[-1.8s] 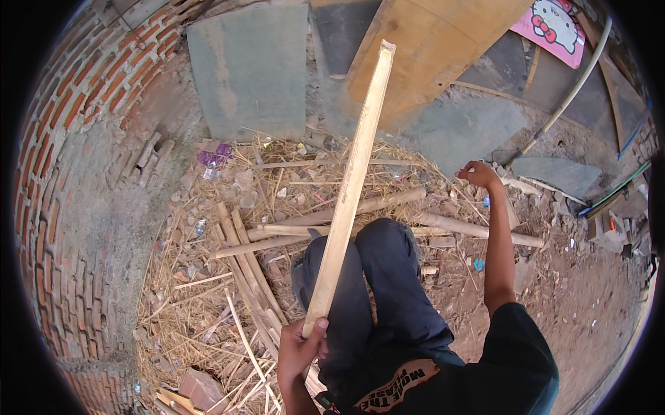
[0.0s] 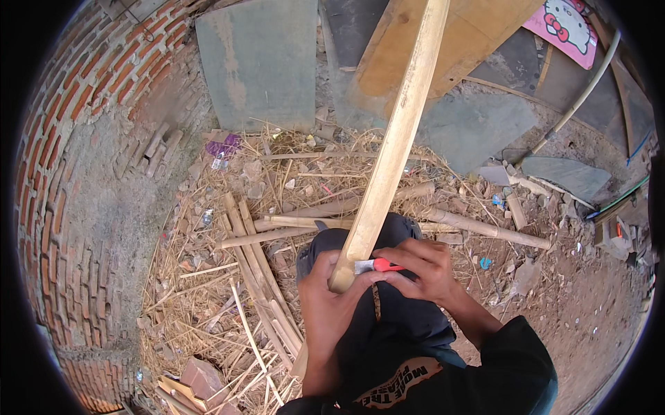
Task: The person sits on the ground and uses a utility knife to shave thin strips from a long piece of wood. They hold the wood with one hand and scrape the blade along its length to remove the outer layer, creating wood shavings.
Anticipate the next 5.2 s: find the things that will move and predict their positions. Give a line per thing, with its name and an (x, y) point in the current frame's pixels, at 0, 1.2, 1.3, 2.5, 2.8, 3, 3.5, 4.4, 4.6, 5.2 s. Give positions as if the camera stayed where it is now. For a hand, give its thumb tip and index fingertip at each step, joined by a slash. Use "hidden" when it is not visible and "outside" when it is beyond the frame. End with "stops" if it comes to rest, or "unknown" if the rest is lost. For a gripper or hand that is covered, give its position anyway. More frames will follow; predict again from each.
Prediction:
long pale bamboo strip: (384, 182) (393, 187) (387, 189) (386, 194) (389, 194) (386, 197) (388, 210) (367, 203) (387, 195) (410, 185)
red utility knife: (384, 266) (418, 216) (412, 210) (404, 220) (408, 218) (407, 213) (444, 145) (462, 160) (436, 183) (441, 190)
left hand: (373, 271)/(351, 259) (367, 281)/(354, 276) (367, 284)/(353, 282) (359, 281)/(344, 288) (360, 285)/(346, 290) (354, 289)/(344, 293) (349, 313)/(335, 318) (339, 306)/(332, 310) (351, 299)/(342, 299) (343, 280)/(368, 278)
right hand: (380, 276)/(381, 254) (399, 235)/(404, 216) (403, 220)/(409, 203) (395, 231)/(400, 214) (397, 230)/(402, 212) (399, 220)/(404, 204) (434, 147)/(438, 137) (451, 152)/(444, 154) (422, 172)/(407, 173) (411, 192)/(408, 186)

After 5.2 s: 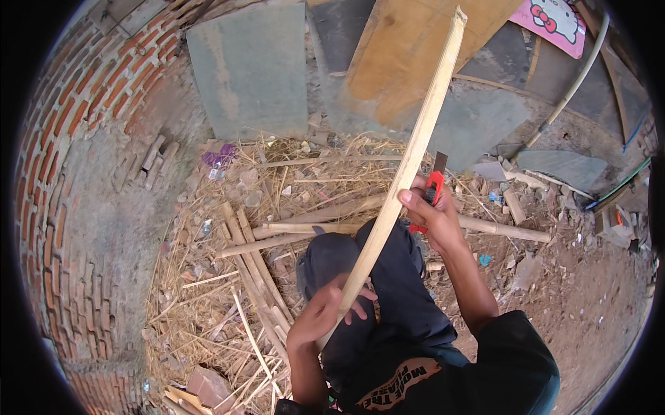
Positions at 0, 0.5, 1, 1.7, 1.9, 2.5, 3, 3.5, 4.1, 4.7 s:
long pale bamboo strip: (400, 187) (384, 178) (387, 177) (390, 176) (391, 178) (394, 184) (388, 186) (388, 188) (383, 202) (400, 238)
red utility knife: (432, 190) (395, 244) (376, 259) (377, 255) (381, 252) (396, 230) (398, 217) (400, 208) (412, 166) (480, 105)
left hand: (338, 284)/(364, 280) (349, 271)/(362, 280) (360, 266)/(360, 266) (363, 266)/(360, 264) (362, 270)/(359, 275) (362, 287)/(357, 294) (357, 292)/(353, 299) (355, 295)/(351, 302) (349, 309)/(346, 319) (348, 346)/(346, 349)
right hand: (402, 194)/(399, 187) (384, 256)/(391, 236) (372, 270)/(375, 250) (373, 265)/(376, 246) (375, 261)/(380, 242) (388, 241)/(396, 220) (386, 227)/(394, 210) (389, 216)/(396, 197) (402, 172)/(409, 159) (470, 97)/(473, 101)

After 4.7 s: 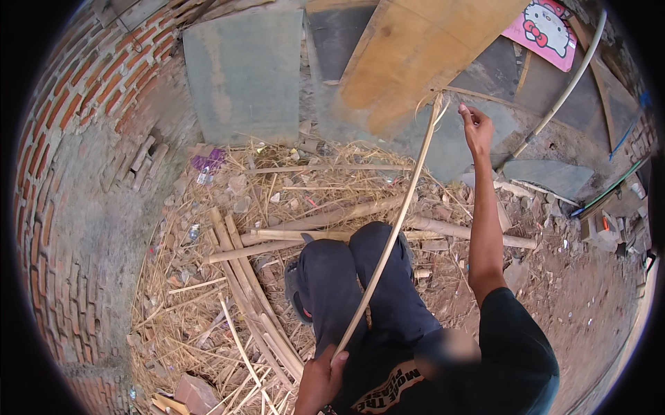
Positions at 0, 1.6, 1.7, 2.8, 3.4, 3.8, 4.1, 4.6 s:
long pale bamboo strip: (392, 244) (366, 229) (366, 229) (360, 241) (236, 224) (342, 195) (374, 195) (381, 185)
red utility knife: (471, 116) (449, 133) (450, 133) (452, 137) (460, 185) (405, 188) (403, 194) (405, 208)
left hand: (343, 351)/(340, 355) (316, 327)/(305, 328) (317, 327)/(306, 328) (310, 334)/(296, 335) (238, 331)/(259, 342) (307, 287)/(338, 308) (320, 288)/(348, 298) (333, 261)/(370, 281)
right hand: (461, 108)/(463, 112) (429, 124)/(431, 133) (431, 124)/(431, 133) (433, 129)/(431, 136) (452, 186)/(460, 187) (394, 179)/(374, 187) (375, 199)/(369, 206) (374, 214)/(367, 219)

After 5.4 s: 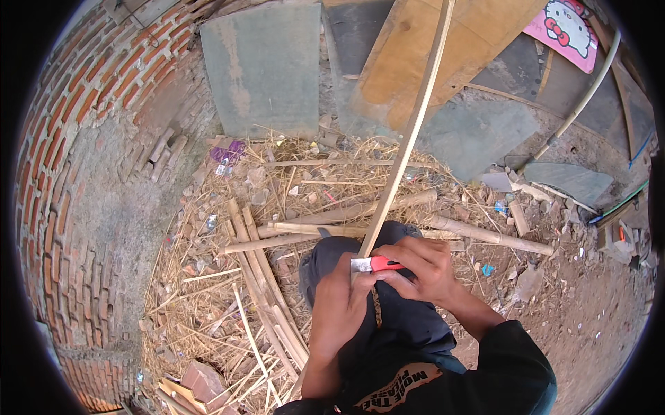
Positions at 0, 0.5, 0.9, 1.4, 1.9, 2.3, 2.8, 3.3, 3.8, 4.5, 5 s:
long pale bamboo strip: (396, 176) (382, 178) (391, 180) (387, 186) (389, 188) (386, 192) (390, 194) (392, 229) (380, 202) (388, 198) (379, 206)
red utility knife: (381, 264) (372, 269) (394, 238) (402, 226) (413, 213) (400, 218) (413, 204) (452, 126) (423, 182) (398, 222) (403, 199)
left hand: (376, 269)/(363, 268) (384, 268)/(358, 261) (377, 269)/(356, 270) (363, 273)/(353, 276) (369, 271)/(352, 276) (364, 276)/(348, 283) (361, 283)/(350, 287) (356, 315)/(344, 319) (344, 294)/(352, 314) (354, 287)/(358, 304) (350, 297)/(352, 310)
right hand: (376, 274)/(381, 253) (370, 278)/(372, 258) (389, 242)/(394, 224) (390, 234)/(396, 216) (395, 225)/(401, 210) (391, 229)/(396, 212) (410, 201)/(415, 186) (445, 128)/(448, 128) (413, 185)/(415, 180) (387, 235)/(392, 220) (393, 208)/(398, 194)

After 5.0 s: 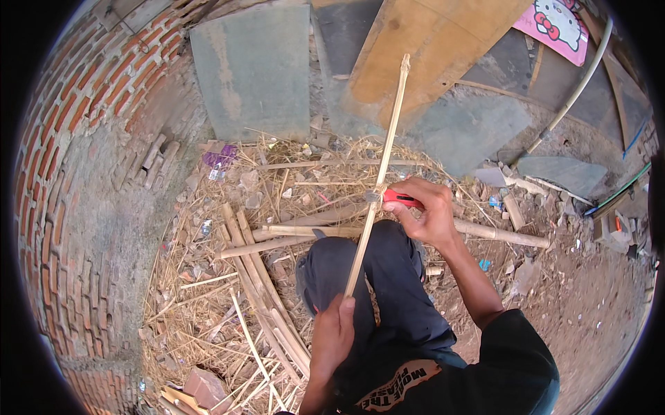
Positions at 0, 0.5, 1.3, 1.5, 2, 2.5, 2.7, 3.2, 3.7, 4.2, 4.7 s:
long pale bamboo strip: (373, 205) (385, 231) (309, 210) (328, 204) (359, 193) (361, 193) (362, 192) (365, 194) (373, 204) (376, 222) (385, 234)
red utility knife: (396, 197) (432, 127) (470, 185) (447, 177) (381, 258) (375, 262) (373, 265) (381, 245) (399, 210) (421, 151) (436, 137)
left hand: (347, 297)/(350, 311) (351, 323)/(354, 337) (292, 296)/(316, 313) (311, 289)/(330, 301) (339, 279)/(349, 282) (349, 280)/(348, 283) (353, 279)/(348, 283) (354, 285)/(348, 290) (356, 297)/(351, 301) (357, 315)/(353, 318) (358, 325)/(360, 326)
right hand: (386, 207)/(391, 193) (428, 128)/(429, 129) (463, 187)/(470, 182) (444, 183)/(446, 183) (371, 272)/(377, 253) (369, 273)/(373, 254) (368, 276)/(371, 256) (375, 254)/(377, 238) (388, 224)/(392, 208) (411, 158)/(415, 149) (438, 124)/(425, 137)

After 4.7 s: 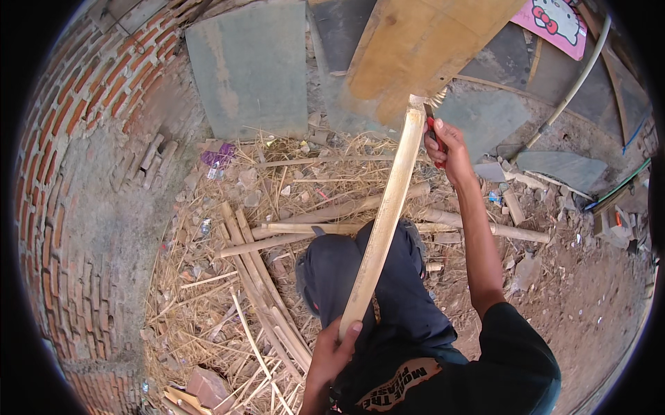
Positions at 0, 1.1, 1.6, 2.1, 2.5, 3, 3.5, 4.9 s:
long pale bamboo strip: (384, 230) (366, 186) (366, 186) (383, 209) (380, 231) (377, 230) (367, 226) (330, 187)
red utility knife: (434, 132) (373, 258) (373, 260) (419, 184) (429, 126) (432, 140) (432, 124) (403, 207)
left hand: (358, 323)/(360, 323) (357, 277)/(356, 269) (355, 281)/(351, 277) (366, 305)/(363, 302) (358, 323)/(354, 318) (346, 322)/(347, 324) (343, 316)/(341, 318) (337, 281)/(328, 286)
right hand: (436, 119)/(423, 132) (368, 269)/(370, 252) (368, 271)/(371, 251) (408, 191)/(413, 180) (415, 134)/(418, 132) (449, 123)/(429, 131) (422, 124)/(419, 121) (402, 212)/(402, 205)

